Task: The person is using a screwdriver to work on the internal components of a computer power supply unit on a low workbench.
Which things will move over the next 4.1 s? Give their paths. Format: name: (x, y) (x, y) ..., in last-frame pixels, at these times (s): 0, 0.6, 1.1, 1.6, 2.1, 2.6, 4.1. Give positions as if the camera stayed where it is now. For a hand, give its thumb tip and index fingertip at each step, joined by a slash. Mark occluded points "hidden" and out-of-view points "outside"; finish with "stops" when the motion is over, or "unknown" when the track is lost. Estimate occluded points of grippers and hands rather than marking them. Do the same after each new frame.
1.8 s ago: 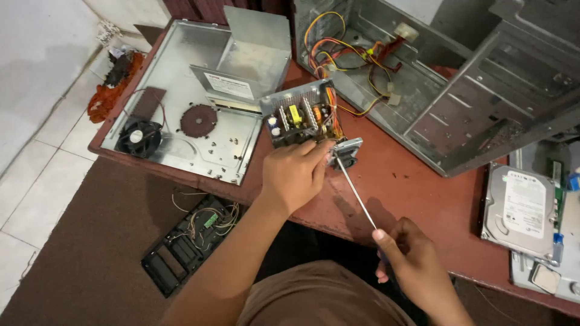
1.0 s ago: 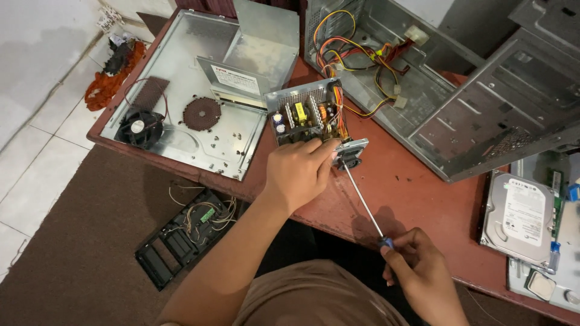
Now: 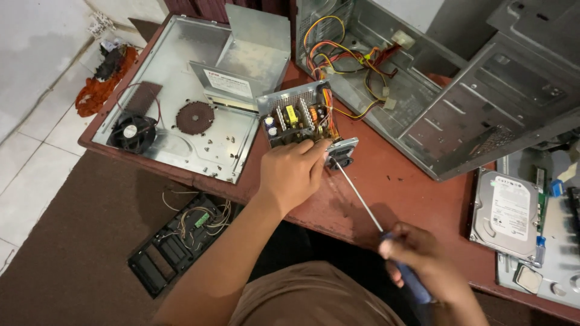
long screwdriver with blue handle: (382, 232) (369, 234) (367, 233) stops
right hand: (381, 246)/(389, 249) (362, 245)/(373, 255) (364, 238)/(359, 257) (362, 237)/(363, 251) (366, 235)/(363, 252) (365, 237)/(363, 251) (363, 230)/(355, 241)

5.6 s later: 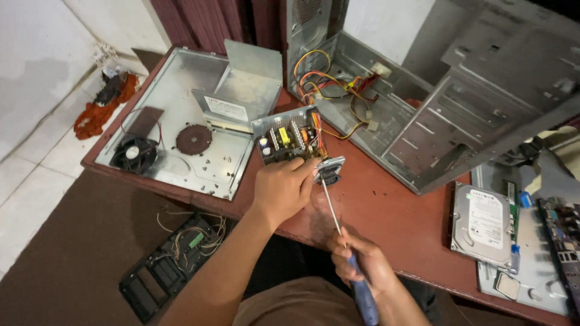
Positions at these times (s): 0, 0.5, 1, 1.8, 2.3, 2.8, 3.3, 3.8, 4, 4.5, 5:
long screwdriver with blue handle: (346, 249) (398, 237) (403, 217) (347, 164) (343, 164) (339, 167) (339, 167) (341, 171) stops
left hand: (312, 169)/(321, 160) (329, 187)/(306, 168) (326, 187)/(302, 172) (322, 191)/(308, 166) (317, 192)/(307, 164) (315, 188)/(301, 163) (317, 188)/(301, 161) (320, 187)/(300, 164) (318, 188)/(302, 165) (324, 190)/(302, 163) (326, 185)/(303, 166)
right hand: (343, 232)/(345, 243) (391, 233)/(389, 234) (388, 222)/(391, 227) (337, 184)/(348, 179) (335, 185)/(340, 166) (334, 182)/(337, 166) (332, 182)/(336, 168) (335, 181)/(343, 178) stops

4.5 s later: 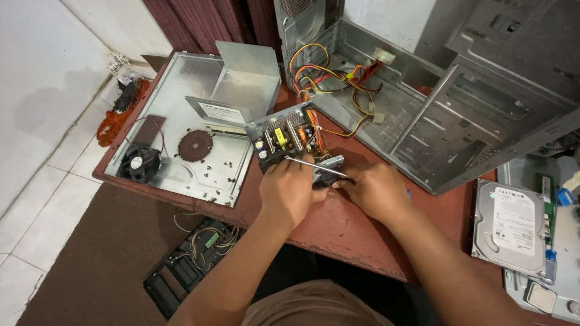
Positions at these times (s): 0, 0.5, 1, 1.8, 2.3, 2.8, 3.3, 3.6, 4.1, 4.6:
long screwdriver with blue handle: (345, 176) (348, 177) (349, 167) (424, 289) (351, 308) (354, 270) (353, 272) (360, 272) stops
small dark screw: (385, 197) (385, 197) (385, 197) (385, 197) hidden hidden hidden hidden (319, 204) (314, 205)
left hand: (329, 194)/(305, 167) (331, 189)/(305, 170) (318, 185)/(305, 164) (377, 217)/(377, 195) (368, 210)/(367, 205) (302, 204)/(305, 177) (310, 218)/(315, 184) (315, 211)/(315, 187) (318, 209)/(314, 199) (313, 208)/(315, 198)
right hand: (342, 184)/(346, 182) (338, 184)/(345, 181) (337, 182)/(352, 162) (403, 292)/(420, 312) outside/(357, 312) (366, 307)/(355, 290) (365, 308)/(355, 290) (368, 303)/(361, 290) (368, 300)/(365, 291) (370, 302)/(365, 287)

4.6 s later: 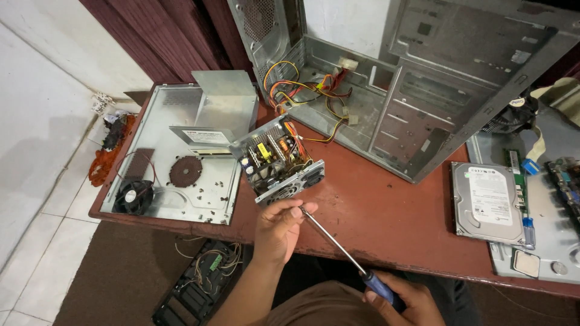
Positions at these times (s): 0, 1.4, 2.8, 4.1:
long screwdriver with blue handle: (356, 264) (371, 260) (372, 237) (352, 255)
small dark screw: (301, 207) (328, 202) hidden hidden
left hand: (300, 211)/(301, 202) (328, 201)/(329, 184) (319, 178)/(319, 162) (312, 190)/(321, 166)
right hand: (368, 293)/(363, 279) (379, 287)/(377, 285) (386, 263)/(387, 244) (370, 273)/(353, 285)

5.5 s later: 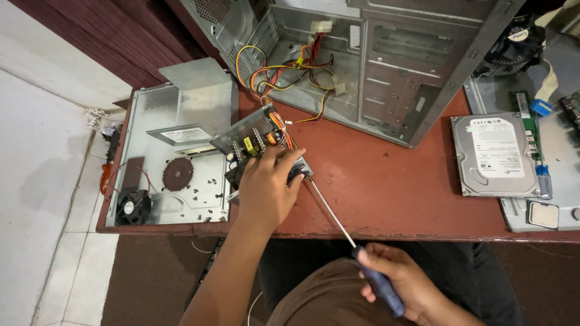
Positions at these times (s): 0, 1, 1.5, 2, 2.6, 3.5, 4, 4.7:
long screwdriver with blue handle: (354, 245) (353, 246) (355, 245) (356, 244) (354, 245) (374, 245) (406, 231) (347, 262)
small dark screw: (385, 155) (385, 155) (385, 155) (385, 155) (385, 155) (385, 155) (349, 177) (286, 216)
left hand: (300, 176)/(301, 150) (303, 175)/(305, 151) (303, 175)/(304, 153) (303, 176)/(305, 154) (303, 177)/(306, 159) (312, 163)/(314, 143) (382, 152)/(385, 157) (284, 218)/(278, 209)
right hand: (359, 253)/(366, 263) (365, 245)/(350, 272) (371, 234)/(347, 264) (361, 244)/(361, 267) (360, 247)/(352, 263) (379, 241)/(373, 267) (411, 235)/(393, 256) (360, 276)/(353, 284)

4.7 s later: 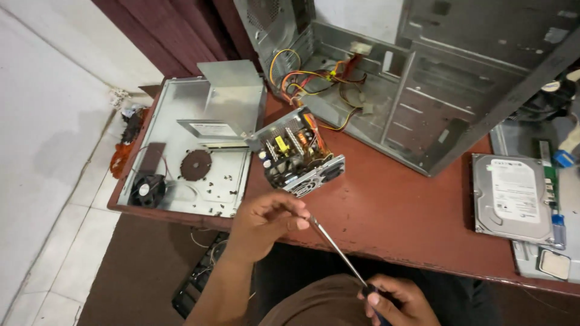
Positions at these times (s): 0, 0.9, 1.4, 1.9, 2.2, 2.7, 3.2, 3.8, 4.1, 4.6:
long screwdriver with blue handle: (357, 276) (354, 283) (357, 275) (371, 259) (369, 256) (369, 257) (369, 257) (366, 264) (370, 267) (370, 267)
small dark screw: (308, 219) (301, 237) (307, 222) (335, 193) (332, 191) (330, 190) (329, 191) hidden hidden hidden
left hand: (306, 222)/(301, 211) (302, 241)/(307, 224) (308, 235)/(323, 211) (330, 188)/(320, 164) (322, 182)/(319, 164) (324, 185)/(321, 165) (325, 187)/(321, 168) (324, 191)/(321, 171) stops
right hand: (369, 292)/(360, 299) (365, 298)/(370, 307) (364, 288)/(363, 298) (376, 269)/(370, 284) (374, 267)/(368, 282) (373, 265)/(369, 285) (373, 266)/(368, 283) (375, 264)/(372, 282) (382, 262)/(367, 292) (381, 257)/(369, 285)

